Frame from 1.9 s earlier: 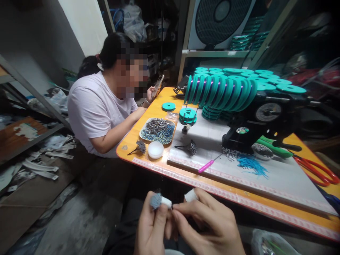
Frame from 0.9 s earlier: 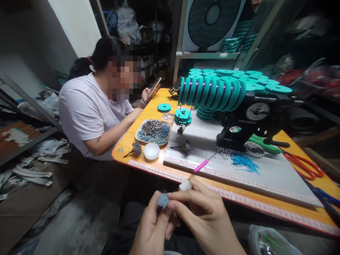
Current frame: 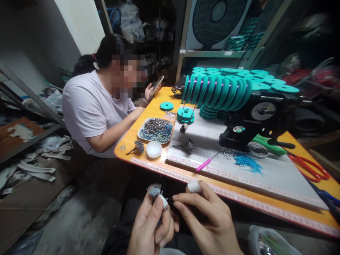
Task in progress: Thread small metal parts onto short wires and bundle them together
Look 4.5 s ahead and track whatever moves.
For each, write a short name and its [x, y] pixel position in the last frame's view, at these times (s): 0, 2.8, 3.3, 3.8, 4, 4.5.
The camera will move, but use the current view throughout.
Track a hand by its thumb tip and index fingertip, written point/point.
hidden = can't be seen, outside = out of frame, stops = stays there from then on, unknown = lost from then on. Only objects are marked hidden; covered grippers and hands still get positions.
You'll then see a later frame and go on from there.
small blue-grey wire bundle: [155, 191] [150, 119] [153, 188] [150, 190] [147, 195] [152, 202]
left hand: [162, 195]/[165, 210] [163, 133]/[160, 133] [183, 191]/[170, 198] [180, 193]/[169, 201] [177, 194]/[165, 205] [180, 198]/[175, 198]

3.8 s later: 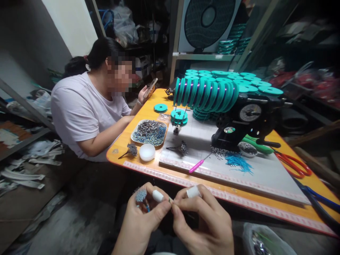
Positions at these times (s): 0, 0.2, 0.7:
small blue-grey wire bundle: [141, 196] [139, 201] [142, 208]
right hand: [177, 209]/[176, 212] [177, 204]/[173, 205] [171, 202]/[169, 207]

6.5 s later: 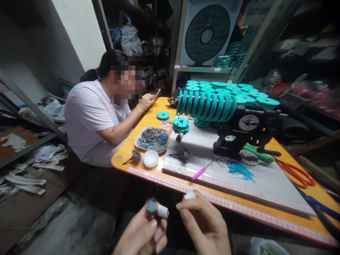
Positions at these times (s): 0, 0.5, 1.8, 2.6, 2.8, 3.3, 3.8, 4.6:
small blue-grey wire bundle: [151, 206] [160, 202] [151, 213] [150, 204] [155, 205] [154, 205] [150, 208] [149, 208]
left hand: [160, 217]/[167, 213] [168, 205]/[172, 215] [156, 207]/[151, 221] [159, 203]/[158, 210] [165, 208]/[162, 215] [162, 207]/[160, 218] [156, 206]/[152, 220] [157, 207]/[152, 220]
right hand: [182, 209]/[178, 212] [170, 204]/[164, 203] [172, 211]/[167, 210] [176, 210]/[177, 219] [171, 204]/[166, 205] [169, 210]/[165, 213] [169, 212]/[164, 212] [167, 214]/[162, 212]

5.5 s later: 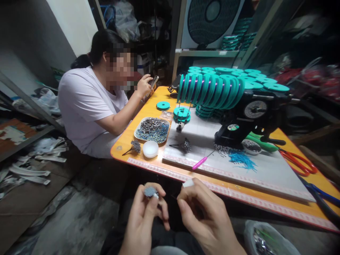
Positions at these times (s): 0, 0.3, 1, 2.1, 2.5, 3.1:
small blue-grey wire bundle: [150, 191] [159, 196] [150, 191] [154, 191] [115, 181] [151, 194]
left hand: [154, 190]/[157, 195] [168, 200]/[166, 206] [159, 193]/[157, 206] [161, 196]/[160, 204] [124, 179]/[126, 184] [168, 195]/[168, 199]
right hand: [183, 199]/[182, 208] [172, 197]/[165, 196] [172, 201]/[167, 203] [172, 205]/[169, 209] [182, 205]/[180, 209] [184, 195]/[176, 193]

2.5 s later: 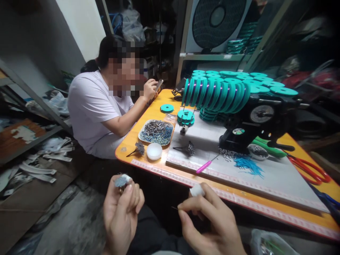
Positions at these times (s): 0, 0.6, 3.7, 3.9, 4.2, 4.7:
small blue-grey wire bundle: [121, 182] [155, 197] [135, 123] [145, 163] [154, 187] [149, 191]
short blue beaded piece: hidden hidden hidden [161, 175] [167, 200] [171, 206]
left hand: [130, 181]/[131, 186] [172, 198]/[172, 203] [152, 135]/[145, 134] [162, 172]/[155, 172] [165, 197]/[162, 195] [169, 199]/[168, 205]
right hand: [187, 210]/[185, 213] [189, 199]/[181, 197] unknown

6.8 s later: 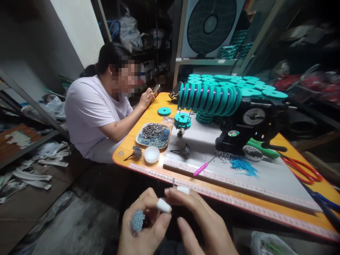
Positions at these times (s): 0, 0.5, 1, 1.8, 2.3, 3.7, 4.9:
small blue-grey wire bundle: [138, 221] [156, 193] [164, 199] [156, 193] [160, 195] [169, 155] [146, 202]
dark spiky wire bundle: [186, 152] [186, 152] [186, 152] [186, 152] [186, 152] [187, 152] [156, 197]
left hand: [173, 209]/[169, 218] [166, 198]/[171, 208] [176, 203]/[175, 221] [162, 199]/[163, 215] [166, 201]/[167, 216] [180, 156]/[178, 158] [176, 198]/[164, 206]
right hand: [185, 216]/[171, 197] [178, 201]/[175, 210] [173, 202]/[169, 206] [176, 206]/[169, 206] [174, 205]/[170, 200] [194, 204]/[192, 208] [184, 205]/[178, 204]

